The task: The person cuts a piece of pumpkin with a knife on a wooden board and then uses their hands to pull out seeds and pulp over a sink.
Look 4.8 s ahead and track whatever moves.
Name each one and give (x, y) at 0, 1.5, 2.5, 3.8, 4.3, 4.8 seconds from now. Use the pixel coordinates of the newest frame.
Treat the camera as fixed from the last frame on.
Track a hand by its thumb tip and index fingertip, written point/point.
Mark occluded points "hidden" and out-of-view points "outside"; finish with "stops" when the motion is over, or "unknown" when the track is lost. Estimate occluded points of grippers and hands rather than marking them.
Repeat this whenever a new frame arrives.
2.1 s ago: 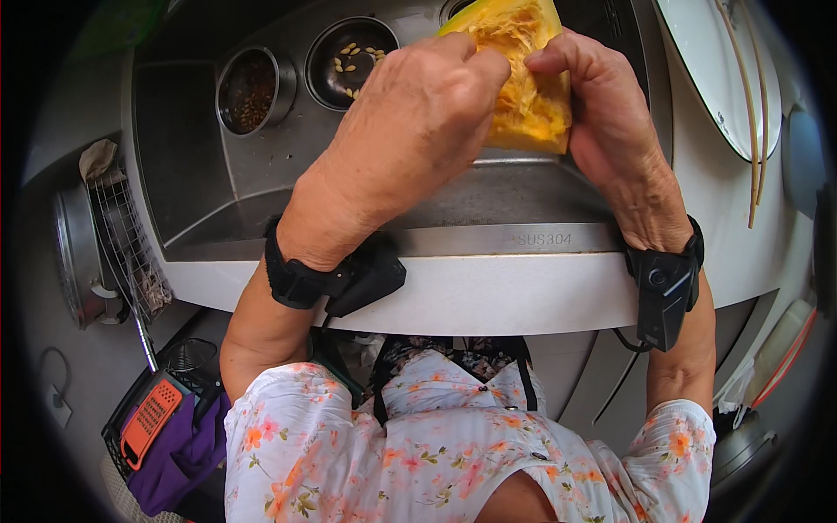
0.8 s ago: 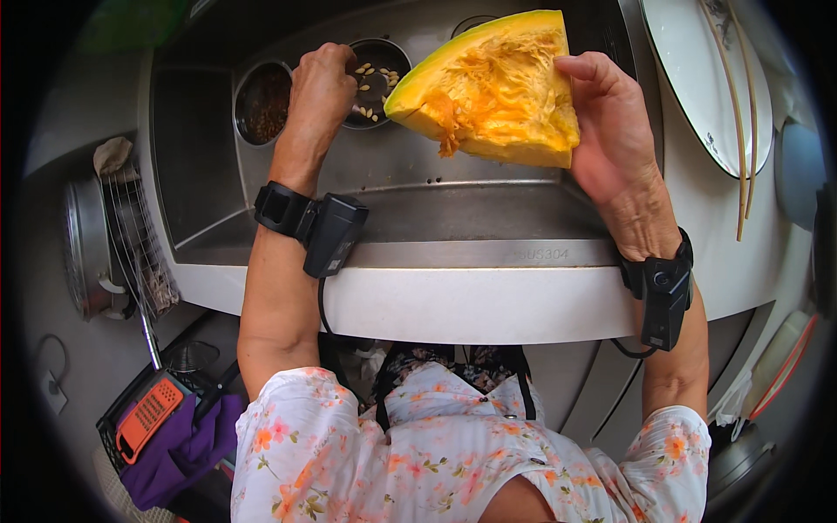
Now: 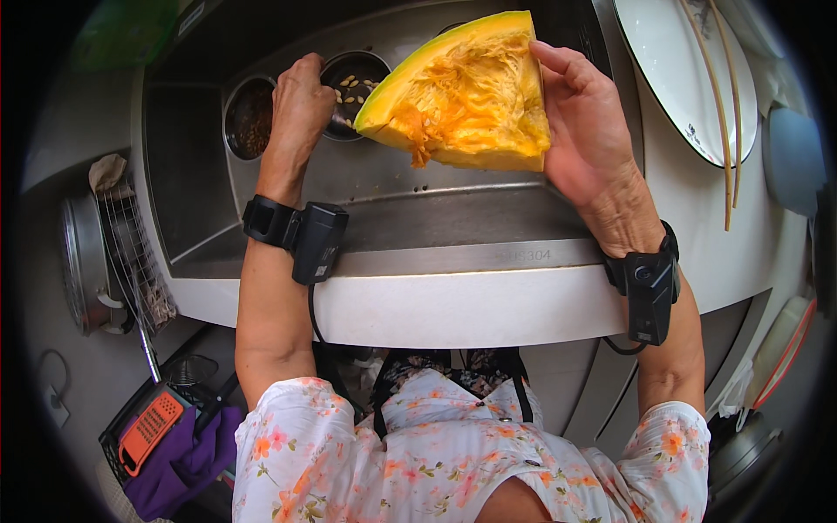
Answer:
yellow pumpkin wedge: (467, 97) (463, 128) (461, 125) (461, 120) (460, 122) (455, 142)
left hand: (322, 83)/(323, 65) (422, 73)/(431, 61) (415, 80)/(431, 68) (328, 79)/(338, 61) (323, 73)/(328, 60) (465, 113)/(455, 33)
right hand: (541, 46)/(506, 50) (492, 117)/(467, 93) (498, 116)/(473, 96) (535, 41)/(484, 63) (539, 33)/(472, 67) (536, 28)/(453, 87)

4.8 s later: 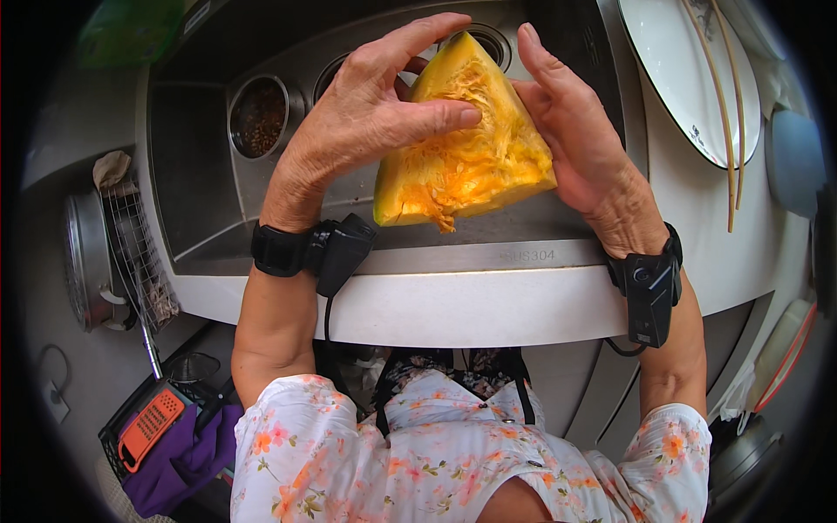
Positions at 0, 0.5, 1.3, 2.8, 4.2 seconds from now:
yellow pumpkin wedge: (460, 141) (459, 128) (462, 116) (466, 107) (472, 42)
left hand: (471, 113)/(461, 33) (432, 79)/(424, 32) (430, 73)/(409, 46) (423, 67)/(409, 35) (437, 65)/(430, 47)
right hand: (541, 29)/(459, 87) (546, 31)/(472, 85) (499, 86)/(485, 76) (494, 123)/(487, 71) (508, 88)/(528, 23)

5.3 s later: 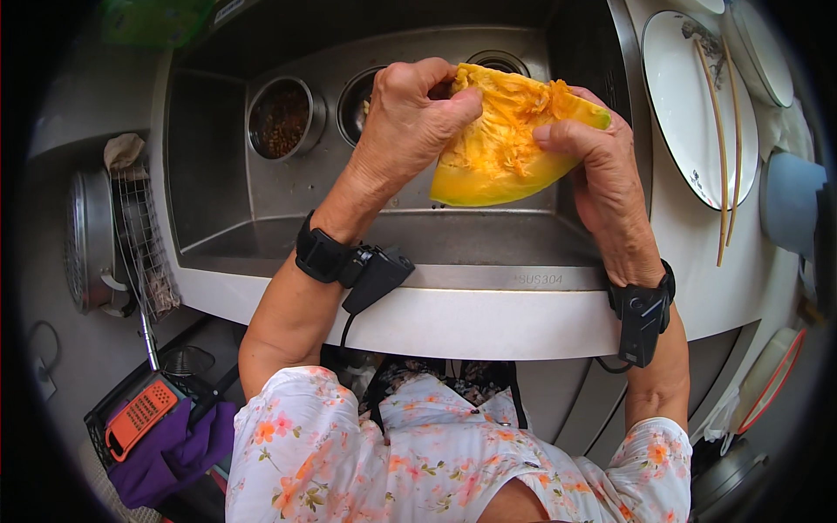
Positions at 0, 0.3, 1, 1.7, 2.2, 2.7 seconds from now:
yellow pumpkin wedge: (507, 135) (516, 138) (521, 139) (528, 134) (540, 134) (585, 151)
left hand: (473, 94)/(462, 95) (456, 83)/(463, 83) (461, 87)/(470, 83) (415, 60)/(450, 69) (433, 66)/(448, 86) (420, 58)/(465, 68)
right hand: (547, 132)/(543, 98) (559, 126)/(552, 99) (563, 131)/(555, 94) (574, 119)/(563, 94) (591, 119)/(578, 101) (656, 153)/(627, 96)

